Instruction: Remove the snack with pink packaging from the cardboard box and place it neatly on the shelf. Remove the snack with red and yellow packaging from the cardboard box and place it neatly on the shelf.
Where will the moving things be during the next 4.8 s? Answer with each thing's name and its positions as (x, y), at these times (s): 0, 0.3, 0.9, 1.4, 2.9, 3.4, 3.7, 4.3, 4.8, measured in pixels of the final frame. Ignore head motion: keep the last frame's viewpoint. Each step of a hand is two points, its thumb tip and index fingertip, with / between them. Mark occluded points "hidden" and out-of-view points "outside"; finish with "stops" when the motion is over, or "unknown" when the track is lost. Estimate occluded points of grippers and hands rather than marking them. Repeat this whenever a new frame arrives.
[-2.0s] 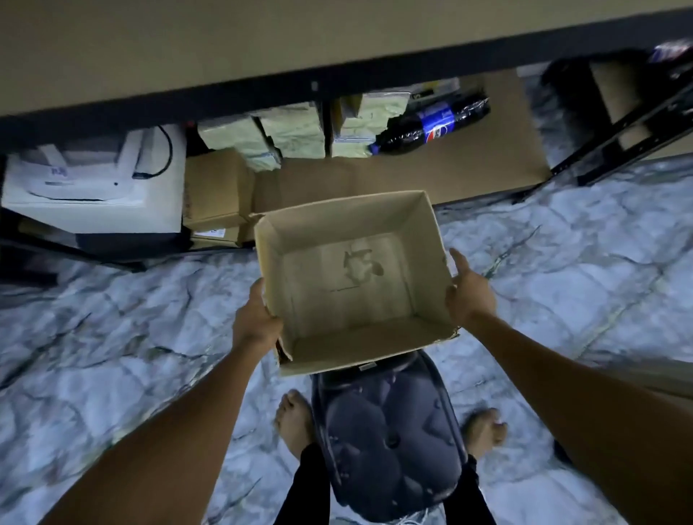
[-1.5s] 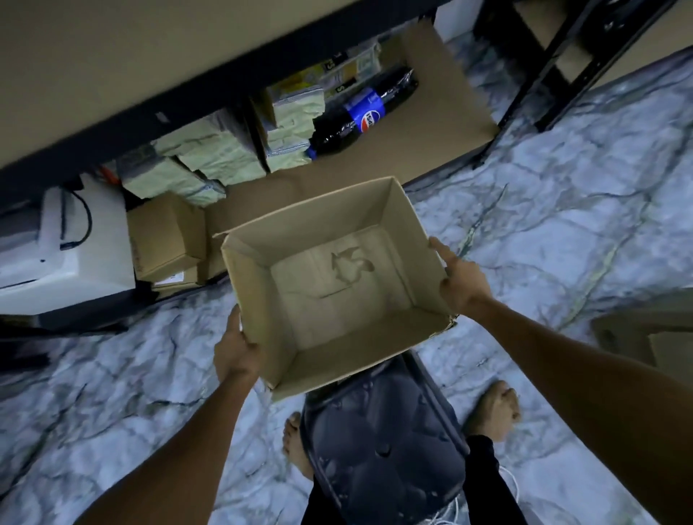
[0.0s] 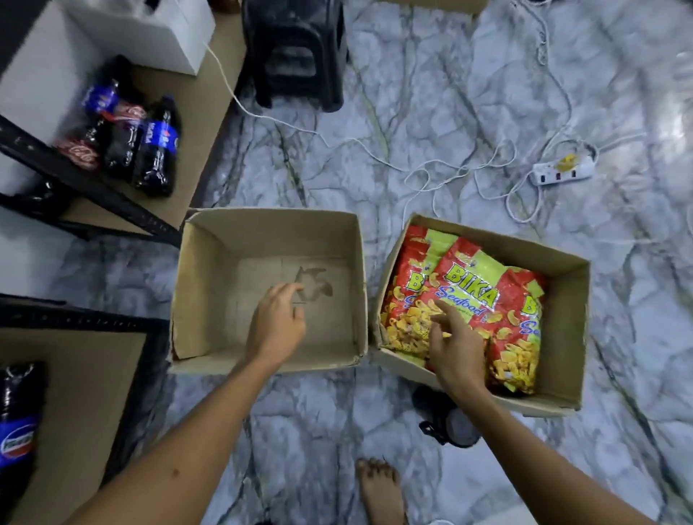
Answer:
cardboard box of snacks: (484, 316) (482, 311) (523, 325) (650, 335) outside outside outside outside outside
red and yellow BIKA snack bag: (455, 303) (455, 303) (455, 303) (455, 303) (455, 303) (455, 303) (455, 303) (455, 303) outside
red and yellow BIKA snack bag: (518, 336) (518, 336) (518, 336) (518, 336) (518, 336) (518, 336) (518, 336) (518, 336) outside
left hand: (293, 310)/(301, 290) (396, 285)/(400, 254) (430, 286)/(438, 256) (494, 282)/(504, 235) unknown
right hand: (435, 325)/(435, 300) (572, 352)/(600, 316) (631, 409)/(638, 361) outside unknown

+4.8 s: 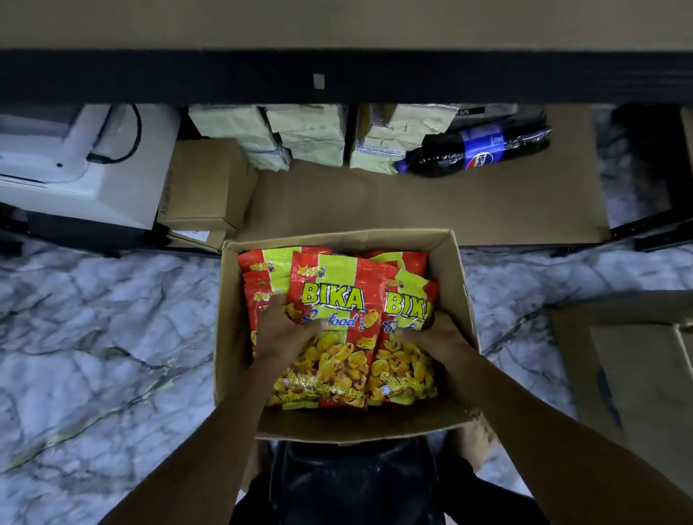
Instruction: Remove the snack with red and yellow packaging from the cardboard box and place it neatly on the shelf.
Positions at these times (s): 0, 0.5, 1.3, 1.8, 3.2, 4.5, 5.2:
red and yellow BIKA snack bag: (330, 328) (311, 316) (312, 343) (319, 368) outside outside outside
red and yellow BIKA snack bag: (403, 336) (391, 311) (397, 343) (438, 380) outside outside outside
left hand: (328, 324)/(296, 298) (311, 295)/(266, 249) (317, 311)/(288, 258) (322, 317)/(273, 257) outside outside outside
right hand: (392, 334)/(403, 320) (387, 305)/(418, 250) (416, 288)/(417, 234) (444, 298)/(456, 238) outside outside outside

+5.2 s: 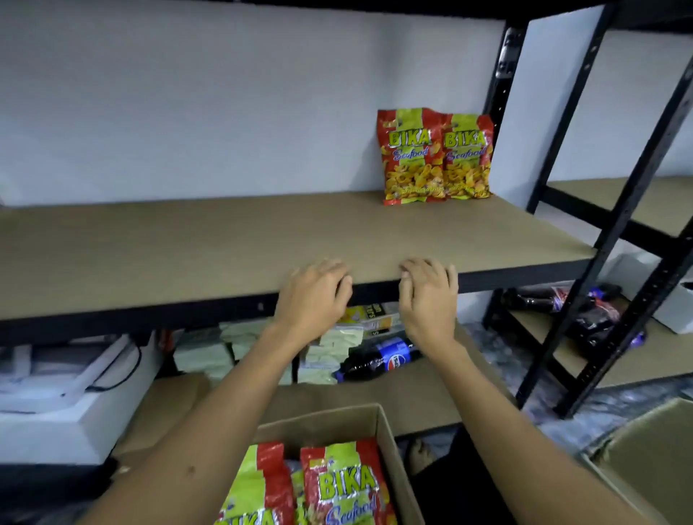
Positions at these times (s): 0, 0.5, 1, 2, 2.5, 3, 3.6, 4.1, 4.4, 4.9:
red and yellow BIKA snack bag: (254, 500) outside outside outside (356, 290) (411, 226) (400, 205) (411, 203) (412, 189) (412, 189)
red and yellow BIKA snack bag: (346, 487) outside outside (355, 505) (469, 296) (467, 228) (445, 204) (452, 209) (440, 249) (440, 249)
left hand: (346, 280)/(348, 272) outside outside (242, 523)/(206, 446) (349, 272)/(352, 262) (401, 229)/(385, 218) (397, 210)/(380, 195) (387, 208)/(373, 197) (377, 238)/(368, 227) (354, 325)/(356, 294)
right hand: (404, 275)/(401, 266) outside/(361, 521) outside (388, 496)/(390, 420) (481, 308)/(496, 251) (477, 228)/(482, 208) (451, 202)/(452, 192) (470, 202)/(470, 197) (450, 218)/(453, 212) (403, 312)/(409, 288)

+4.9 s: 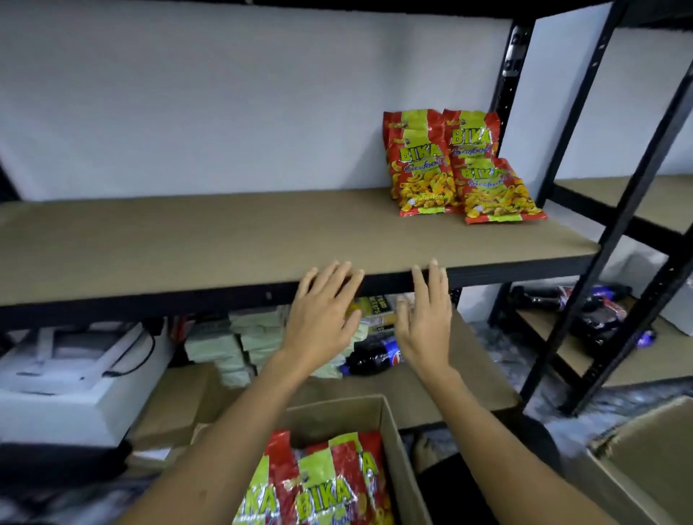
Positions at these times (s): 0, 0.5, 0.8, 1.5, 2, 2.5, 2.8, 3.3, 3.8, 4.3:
red and yellow BIKA snack bag: (263, 493) outside outside outside (294, 346) (396, 258) (413, 225) (407, 219) (403, 208) (402, 199)
red and yellow BIKA snack bag: (328, 493) outside outside (310, 511) (416, 337) (487, 253) (481, 224) (469, 221) (462, 206) (455, 199)
left hand: (356, 307)/(359, 279) outside outside outside/(182, 488) (307, 344)/(269, 283) (395, 261)/(352, 229) (414, 220)/(386, 223) (408, 219)/(392, 217) (402, 209)/(373, 196) (403, 200)/(385, 184)
right hand: (404, 297)/(409, 274) outside outside (332, 509)/(343, 452) (424, 334)/(442, 302) (491, 253)/(503, 245) (485, 221)/(515, 214) (473, 216)/(485, 204) (466, 202)/(476, 184) (464, 192)/(460, 203)

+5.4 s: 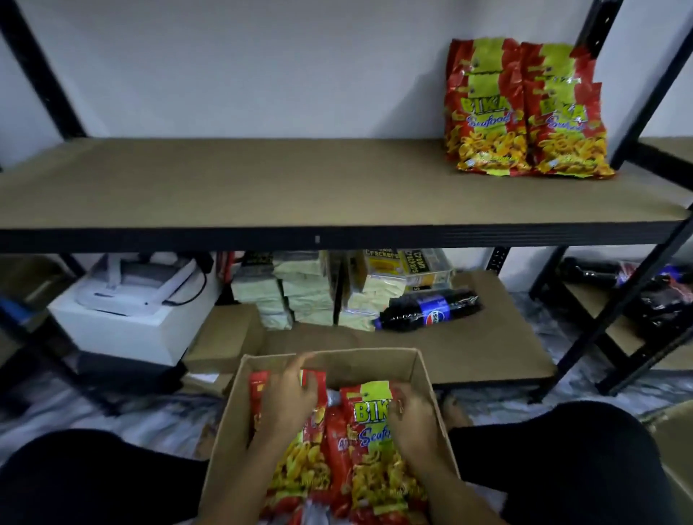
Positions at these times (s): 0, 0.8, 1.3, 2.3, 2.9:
red and yellow BIKA snack bag: (292, 444) (274, 476) (271, 384) (480, 224) (477, 180)
red and yellow BIKA snack bag: (377, 446) (343, 462) (365, 383) (619, 205) (583, 169)
left hand: (311, 377)/(314, 356) (273, 481)/(253, 432) (269, 398)/(249, 352) (468, 227)/(467, 189) (470, 180)/(449, 146)
right hand: (394, 405)/(391, 388) (373, 471)/(372, 414) (396, 386)/(408, 331) (610, 233)/(648, 175) (573, 182)/(574, 162)

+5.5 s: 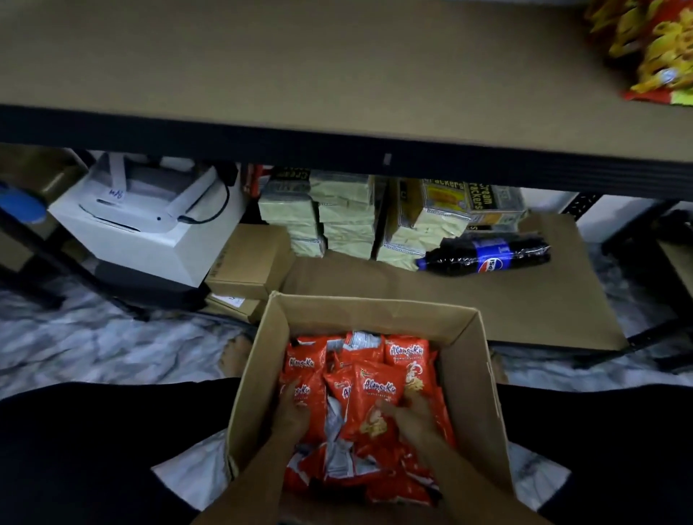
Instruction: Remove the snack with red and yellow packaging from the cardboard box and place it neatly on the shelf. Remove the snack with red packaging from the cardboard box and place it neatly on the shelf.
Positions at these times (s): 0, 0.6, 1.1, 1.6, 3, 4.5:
small red snack packet: (303, 403) (323, 399) (335, 337) (392, 98) (427, 2) outside
small red snack packet: (375, 403) (380, 400) (429, 341) (524, 114) (493, 3) outside
left hand: (304, 410)/(301, 382) (329, 404)/(318, 370) (351, 341)/(333, 289) (415, 158)/(391, 32) (437, 25)/outside (351, 301)/(361, 275)
right hand: (369, 405)/(381, 394) (388, 404)/(401, 366) (425, 335)/(447, 296) (514, 158)/(582, 46) (494, 13)/outside (449, 298)/(450, 266)

